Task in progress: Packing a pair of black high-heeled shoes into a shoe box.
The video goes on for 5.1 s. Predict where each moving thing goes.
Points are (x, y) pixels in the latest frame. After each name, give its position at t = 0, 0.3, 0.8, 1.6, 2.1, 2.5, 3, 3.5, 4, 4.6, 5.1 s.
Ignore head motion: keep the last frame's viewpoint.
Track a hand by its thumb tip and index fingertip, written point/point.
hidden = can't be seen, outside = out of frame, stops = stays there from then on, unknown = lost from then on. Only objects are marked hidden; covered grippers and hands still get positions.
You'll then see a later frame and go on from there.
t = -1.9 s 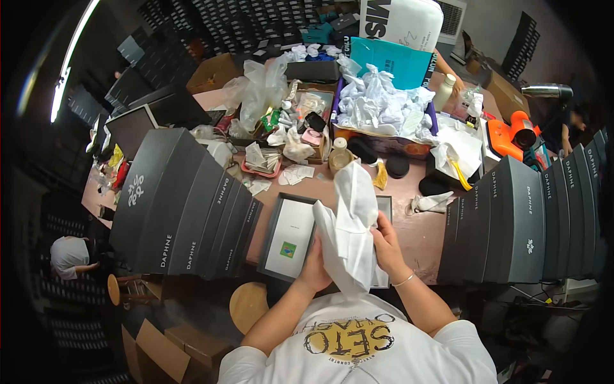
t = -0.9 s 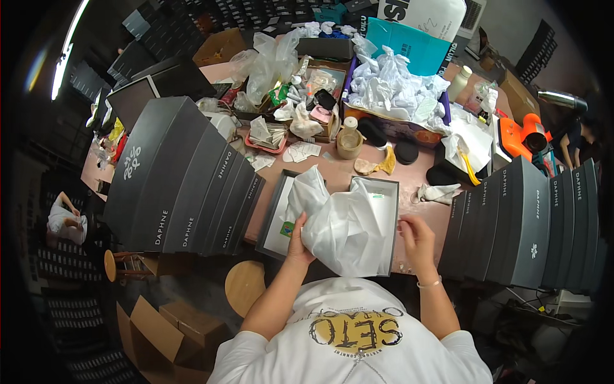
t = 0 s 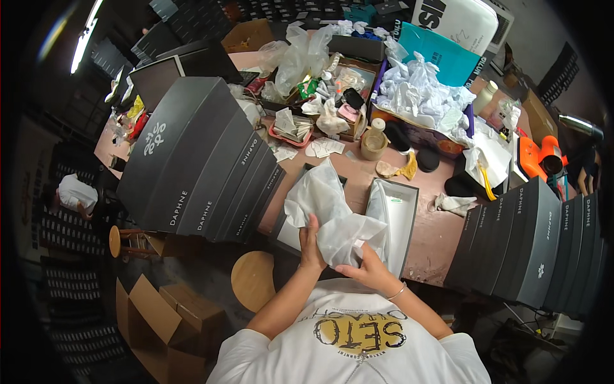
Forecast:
black high-heeled shoe: hidden hidden (382, 242) (353, 242) (349, 242) (344, 235) (332, 243) (324, 255) (321, 249) (328, 241) (316, 237)
white fabric dust bag: (332, 215) (340, 210) (316, 153) (303, 196) stops
white paper stuffing wad: hidden hidden hidden (361, 231) (364, 230) (375, 178) (375, 178) (375, 178) (375, 178) (361, 168) (327, 198)
left hand: (309, 215)/(321, 208) (280, 186)/(296, 183) (216, 99)/(240, 103) (339, 252)/(352, 249) (354, 262)/(345, 239) (355, 260)/(342, 237) (321, 208)/(329, 210) (310, 210)/(321, 214) (313, 209)/(320, 212) (321, 240)/(323, 231) (323, 252)/(313, 230)
right hand: (339, 269)/(343, 238) (355, 265)/(366, 231) (389, 276)/(392, 243) (372, 259)/(363, 245) (360, 245)/(365, 236) (340, 239)/(340, 223) (316, 248)/(323, 237) (336, 262)/(332, 258) (320, 238)/(323, 235) (363, 186)/(362, 181) (335, 210)/(341, 198)

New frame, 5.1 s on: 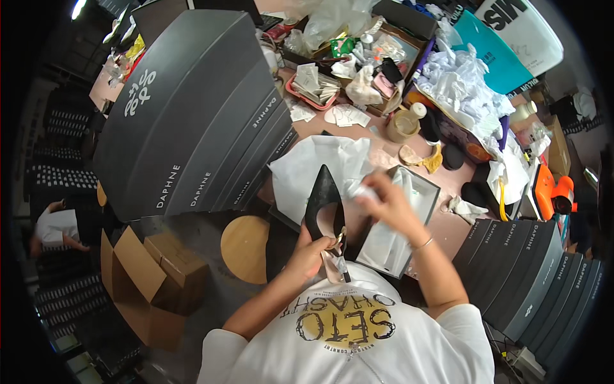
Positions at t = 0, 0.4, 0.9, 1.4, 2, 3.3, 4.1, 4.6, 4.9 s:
black high-heeled shoe: (327, 221) (340, 225) (349, 215) (321, 150) stops
black high-heeled shoe: hidden hidden hidden hidden hidden (476, 214) (366, 227) (358, 224) (353, 218)
white fabric dust bag: (389, 230) (389, 230) (389, 230) (394, 215) (377, 192) (396, 215) (398, 209) stops
white paper stuffing wad: (362, 194) (364, 243) (376, 227) hidden hidden hidden hidden hidden hidden
white paper stuffing wad: hidden hidden hidden hidden hidden (474, 213) (371, 224) (394, 192) (394, 192)
left hand: (332, 239)/(324, 211) (348, 251)/(339, 218) (354, 240)/(352, 214) (366, 247)/(344, 203) (330, 206)/(346, 204) (378, 250)/(389, 238) (364, 250)/(368, 223) (361, 236)/(363, 222) (341, 216)/(360, 213)
right hand: (356, 199)/(365, 184) (357, 245)/(356, 227) (358, 218)/(368, 207) (386, 232)/(399, 214) (361, 245)/(364, 235) (501, 235)/(496, 236) (379, 236)/(386, 222) (375, 221)/(370, 216) (338, 209)/(342, 213)

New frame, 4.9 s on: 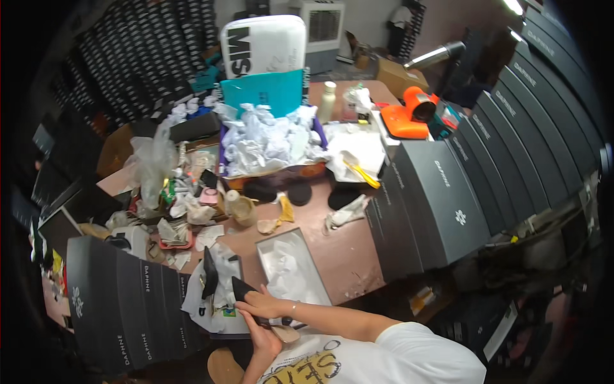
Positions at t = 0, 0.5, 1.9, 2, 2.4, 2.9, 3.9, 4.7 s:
black high-heeled shoe: (255, 305) (245, 314) (250, 289) (252, 288) (253, 295) (247, 302) (254, 313) (261, 311)
white paper stuffing wad: (283, 261) (283, 261) (283, 261) (283, 261) (283, 261) (283, 261) (289, 237) (262, 314)
left hand: (238, 312)/(257, 297) (226, 291)/(234, 293) (234, 268)/(241, 271) (234, 267)/(242, 269) (233, 270)/(242, 271) (226, 277)/(233, 276) (259, 322)/(270, 317) (267, 328)/(275, 317)
right hand: (238, 308)/(251, 307) (233, 323)/(252, 328) (257, 300)/(256, 301) (261, 298)/(258, 295) (245, 295)/(259, 300) (235, 302)/(238, 289) (286, 247)/(286, 236) (277, 317)/(266, 307)

